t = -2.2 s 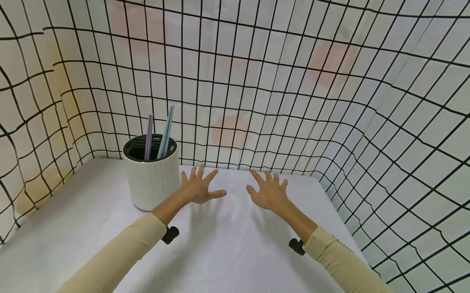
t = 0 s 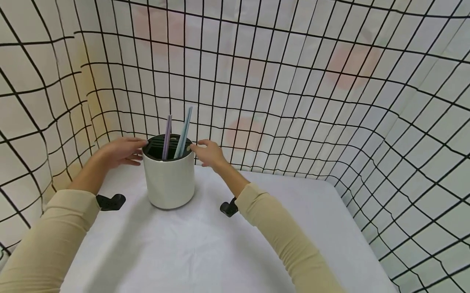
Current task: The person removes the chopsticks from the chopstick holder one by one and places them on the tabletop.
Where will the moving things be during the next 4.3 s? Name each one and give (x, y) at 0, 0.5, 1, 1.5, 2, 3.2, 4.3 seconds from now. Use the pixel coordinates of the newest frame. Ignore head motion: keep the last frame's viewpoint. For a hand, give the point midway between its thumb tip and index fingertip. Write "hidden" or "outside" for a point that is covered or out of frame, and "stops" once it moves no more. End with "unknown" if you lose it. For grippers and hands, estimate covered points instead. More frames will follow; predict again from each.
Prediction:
white chopstick holder: (170, 173) (170, 173) (170, 173) (182, 178) (205, 182) (233, 186) (233, 186)
left hand: (152, 143) (155, 143) (155, 143) (166, 148) (191, 154) (221, 159) (220, 155)
right hand: (198, 144) (195, 146) (193, 148) (206, 150) (231, 156) (260, 161) (269, 153)

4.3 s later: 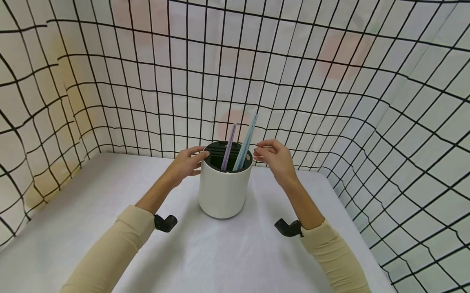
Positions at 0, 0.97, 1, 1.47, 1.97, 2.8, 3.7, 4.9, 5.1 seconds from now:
light blue chopstick: hidden (248, 142) (248, 142) (255, 126) (282, 111) (324, 159) (333, 212) (328, 218) (327, 218)
right hand: (260, 147) (249, 149) (249, 148) (259, 127) (286, 108) (327, 149) (330, 203) (326, 206) (321, 191)

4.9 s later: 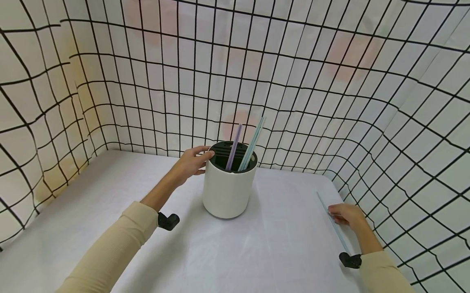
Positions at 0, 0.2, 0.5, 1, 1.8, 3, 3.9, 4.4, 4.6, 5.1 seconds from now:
pale green chopstick: hidden hidden hidden hidden (253, 145) (284, 124) (318, 162) (335, 189) (338, 204) (334, 229)
right hand: (331, 209) (326, 194) (311, 172) (277, 151) (256, 149) (294, 113) (320, 151) (334, 177) (335, 188) (330, 210)

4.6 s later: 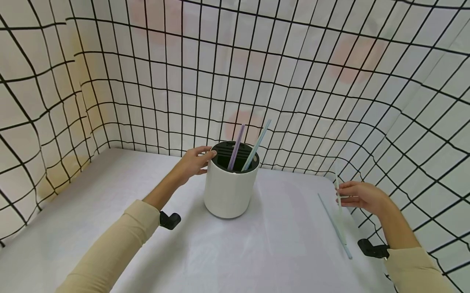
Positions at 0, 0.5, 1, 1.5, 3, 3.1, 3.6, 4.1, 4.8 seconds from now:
pale green chopstick: (340, 206) (334, 231) (329, 228) (325, 224) (325, 243) stops
right hand: (337, 190) (332, 212) (327, 209) (325, 213) (299, 175) (293, 171) (270, 153) (261, 149) (259, 149)

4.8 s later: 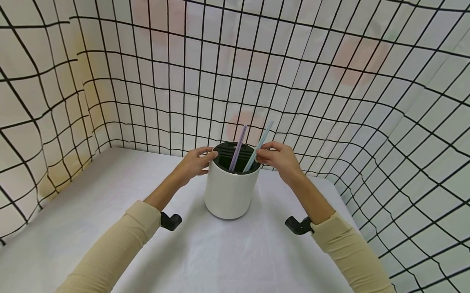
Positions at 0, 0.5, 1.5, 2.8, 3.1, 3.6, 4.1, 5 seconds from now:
light blue chopstick: (259, 146) (267, 142) (293, 135) (329, 170) (328, 186) (325, 214) (324, 226) (320, 228)
right hand: (261, 150) (271, 140) (302, 130) (331, 158) (328, 173) (323, 196) (320, 210) (319, 213)

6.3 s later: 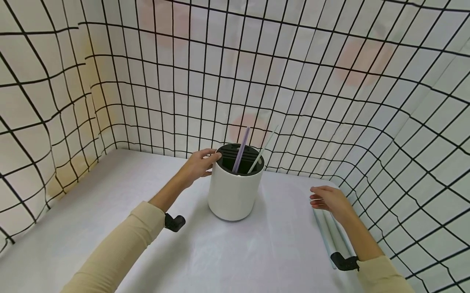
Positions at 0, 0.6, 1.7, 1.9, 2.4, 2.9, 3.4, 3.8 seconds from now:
pale green chopstick: (264, 149) (264, 149) (264, 149) (264, 149) (264, 149) (265, 146) (275, 140) (297, 130)
right hand: (313, 189) (284, 162) (266, 154) (264, 154) (263, 155) (265, 150) (281, 133) (305, 120)

